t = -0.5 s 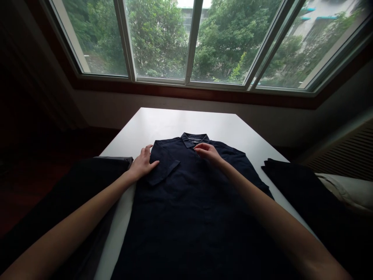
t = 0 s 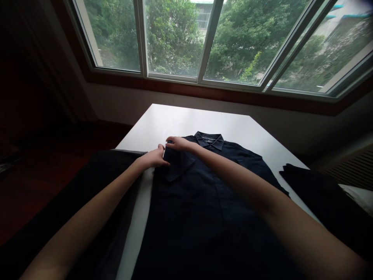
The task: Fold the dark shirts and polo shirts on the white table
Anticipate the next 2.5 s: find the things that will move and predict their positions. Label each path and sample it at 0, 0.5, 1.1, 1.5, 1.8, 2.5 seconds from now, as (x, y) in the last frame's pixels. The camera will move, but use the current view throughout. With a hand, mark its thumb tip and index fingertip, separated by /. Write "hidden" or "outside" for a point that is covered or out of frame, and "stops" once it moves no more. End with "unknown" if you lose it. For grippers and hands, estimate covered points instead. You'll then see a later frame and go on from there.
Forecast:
navy button-up shirt: (213, 204) (214, 210) (214, 207) (219, 208) (223, 211) (230, 213)
left hand: (169, 165)/(166, 150) (166, 165)/(167, 154) (171, 164)/(175, 157) (179, 164)/(184, 158) (192, 165)/(199, 162) (206, 191)/(218, 182)
right hand: (167, 145)/(166, 143) (165, 147)/(167, 145) (167, 151)/(168, 147) (176, 142)/(173, 143) (186, 139)/(180, 137) (203, 147)/(194, 143)

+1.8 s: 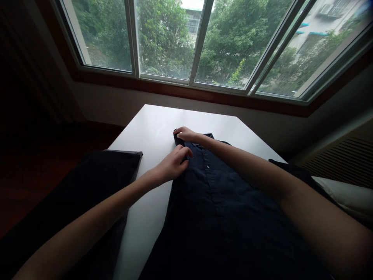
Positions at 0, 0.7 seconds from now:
left hand: (187, 162)/(193, 159) (200, 186)/(210, 177)
right hand: (180, 137)/(173, 136) (196, 146)/(187, 142)

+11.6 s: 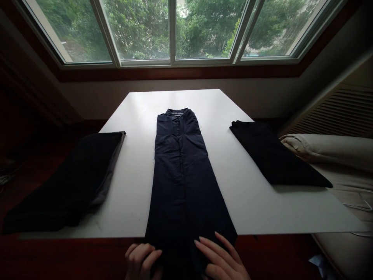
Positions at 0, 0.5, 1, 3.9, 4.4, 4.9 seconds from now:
navy button-up shirt: (184, 183) (183, 182) (183, 182) hidden hidden (181, 158)
right hand: (208, 264)/(208, 275) (206, 267)/(208, 277) (202, 260)/(193, 253) unknown

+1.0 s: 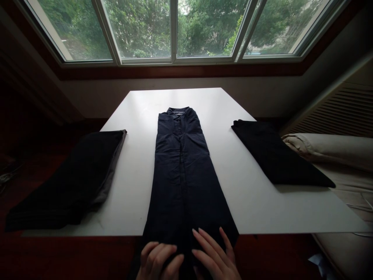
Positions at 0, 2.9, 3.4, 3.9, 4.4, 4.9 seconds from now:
navy button-up shirt: (184, 181) hidden hidden (184, 157) (182, 140) (183, 144)

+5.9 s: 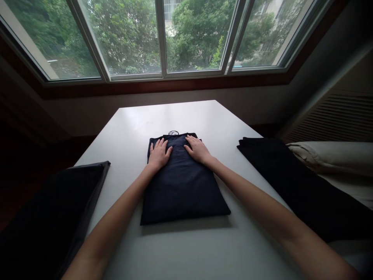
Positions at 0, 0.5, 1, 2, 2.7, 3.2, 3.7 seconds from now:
navy button-up shirt: (182, 178) (182, 178) (180, 176) (175, 174) (172, 164) (169, 160) (172, 160)
left hand: (171, 147)/(168, 141) (170, 146)/(168, 142) (147, 143)/(146, 141) (145, 145)/(145, 143) (144, 145)/(145, 143) (150, 140)/(151, 139) unknown
right hand: (185, 145)/(185, 138) (192, 143)/(189, 138) (198, 140)/(196, 138) (172, 218)/(163, 206) (183, 193)/(176, 190) (185, 161)/(183, 161) (175, 164)/(180, 158)

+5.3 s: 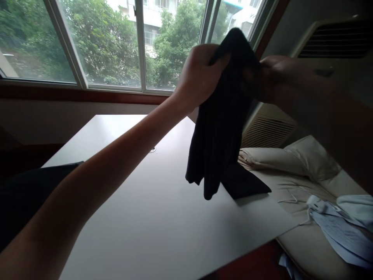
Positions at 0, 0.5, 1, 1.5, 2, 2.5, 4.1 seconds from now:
navy button-up shirt: (220, 113) (241, 89) (244, 163) (244, 167) (245, 166) (242, 168) (232, 168)
left hand: (226, 58)/(222, 73) (240, 72)/(244, 75) (245, 189)/(242, 190) (218, 170)/(228, 167) (203, 148)/(208, 149) (200, 145)/(208, 147) (50, 223)/(34, 206)

